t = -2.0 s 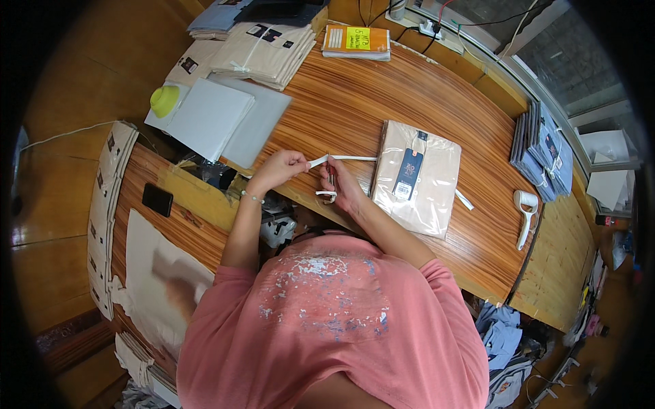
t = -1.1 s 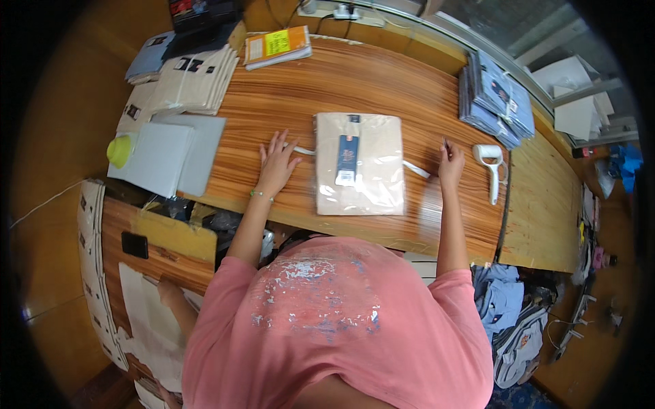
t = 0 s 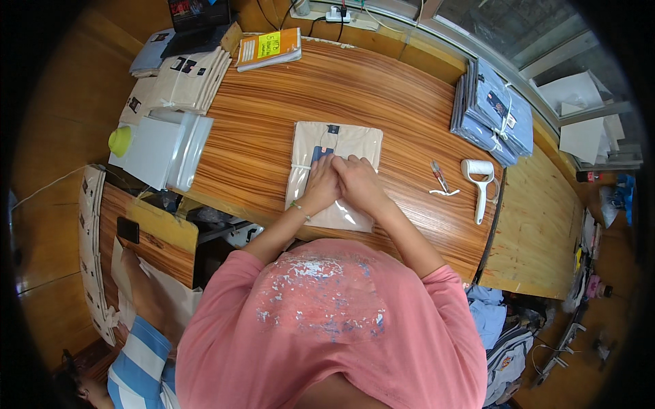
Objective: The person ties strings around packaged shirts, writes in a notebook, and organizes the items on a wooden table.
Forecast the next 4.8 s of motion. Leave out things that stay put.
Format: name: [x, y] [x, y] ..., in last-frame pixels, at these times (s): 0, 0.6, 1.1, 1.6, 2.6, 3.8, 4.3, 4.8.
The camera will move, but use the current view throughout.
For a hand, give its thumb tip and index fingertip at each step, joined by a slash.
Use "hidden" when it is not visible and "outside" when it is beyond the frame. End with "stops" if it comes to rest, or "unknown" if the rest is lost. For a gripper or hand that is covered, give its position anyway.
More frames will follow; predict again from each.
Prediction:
white tying string: [330, 170] [336, 169] [343, 170] [346, 176] stops
left hand: [343, 180]/[342, 167] [347, 169]/[342, 170] [346, 164]/[342, 177] [360, 181]/[360, 193] [365, 180]/[361, 180] [360, 181]/[361, 177] [342, 195]/[345, 171] [321, 174]/[304, 153]
right hand: [342, 178]/[338, 168] [361, 163]/[359, 158] [354, 173]/[356, 170] [376, 187]/[380, 190] [379, 183]/[379, 181] [369, 183]/[366, 181] [360, 190]/[360, 183] [369, 209]/[368, 203]

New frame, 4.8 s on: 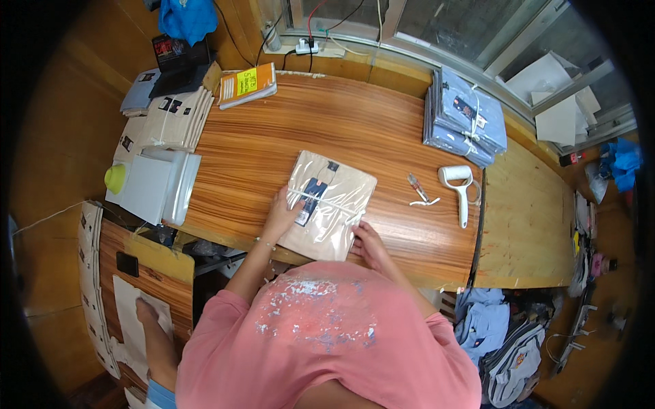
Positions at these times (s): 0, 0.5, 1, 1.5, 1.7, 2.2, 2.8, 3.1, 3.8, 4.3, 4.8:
stack of packaged beige shirts: [325, 206] [387, 120] [383, 104] stops
white tying string: [327, 202] [388, 125] [390, 105] stops
orange notebook: [248, 85] [248, 85] [247, 86] [270, 119] [266, 132] [260, 146] stops
black and clear pen: hidden hidden hidden hidden [271, 146] [271, 146] [284, 155] [297, 125] [297, 153] [294, 153] [293, 138]
left hand: [304, 200]/[287, 182] [328, 188]/[307, 159] [237, 105]/[241, 89] [256, 116]/[258, 91] [247, 132]/[243, 108] [226, 157]/[232, 153] [263, 173]/[264, 162] [269, 183]/[272, 169] [269, 184]/[272, 171] [268, 184]/[272, 170] [237, 167]/[229, 153]
right hand: [353, 228]/[352, 223] [388, 141]/[384, 135] [374, 191]/[385, 178] [378, 193]/[385, 184] [363, 176]/[371, 168] [267, 145]/[276, 143] [282, 158]/[287, 163] [289, 134]/[290, 134] [279, 147]/[281, 145] [278, 146]/[280, 144] [280, 142]/[282, 138]

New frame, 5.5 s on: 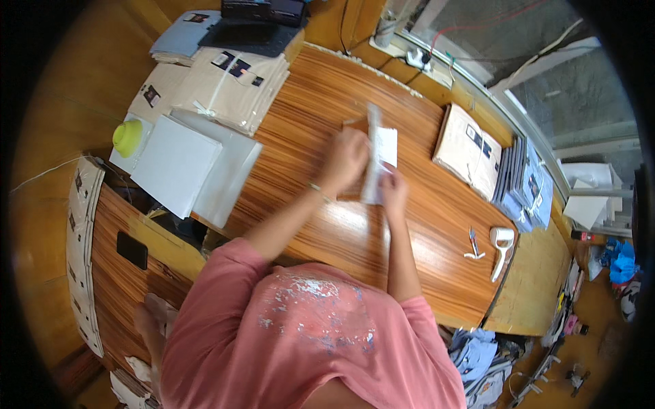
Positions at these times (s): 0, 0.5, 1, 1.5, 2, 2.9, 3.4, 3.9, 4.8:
orange notebook: [375, 160] [358, 152] [374, 177] [373, 176] [350, 176] [327, 170] [321, 183] stops
single packaged beige shirt: [158, 92] [158, 92] [164, 91] [151, 75] [269, 55] [427, 223] stops
left hand: [370, 148]/[366, 143] [345, 175]/[367, 159] [156, 106]/[149, 109] [137, 77]/[136, 75] [221, 132]/[210, 103] [300, 192]/[305, 190] [333, 231]/[332, 217] [291, 183]/[298, 173] [281, 187]/[269, 167]
right hand: [383, 173]/[383, 166] [387, 196]/[389, 186] [395, 190]/[404, 173] [386, 197]/[407, 180] [413, 171]/[408, 140] [349, 194]/[350, 184] [373, 198]/[387, 186] [334, 220]/[348, 190] [381, 195]/[393, 182]

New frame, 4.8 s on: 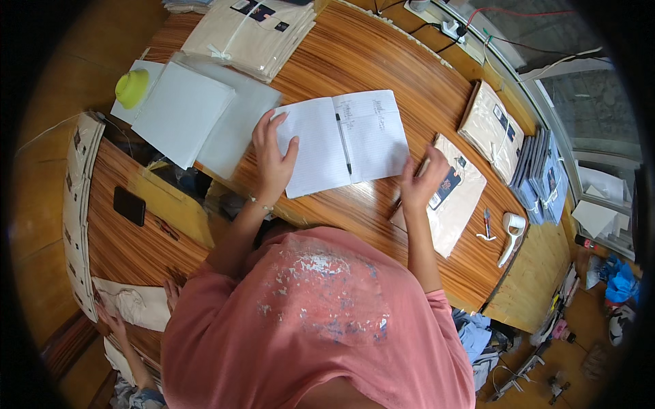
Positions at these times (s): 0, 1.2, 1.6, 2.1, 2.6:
black and clear pen: [343, 143] [377, 145] [375, 146] [400, 136] [345, 143]
left hand: [296, 138]/[285, 116] [357, 182]/[360, 165] [358, 183]/[359, 165] [354, 177]/[360, 153] [284, 149]/[272, 139]
right hand: [404, 157]/[418, 145] [357, 135]/[360, 134] [357, 136]/[360, 135] [384, 124]/[380, 128] [345, 155]/[348, 134]

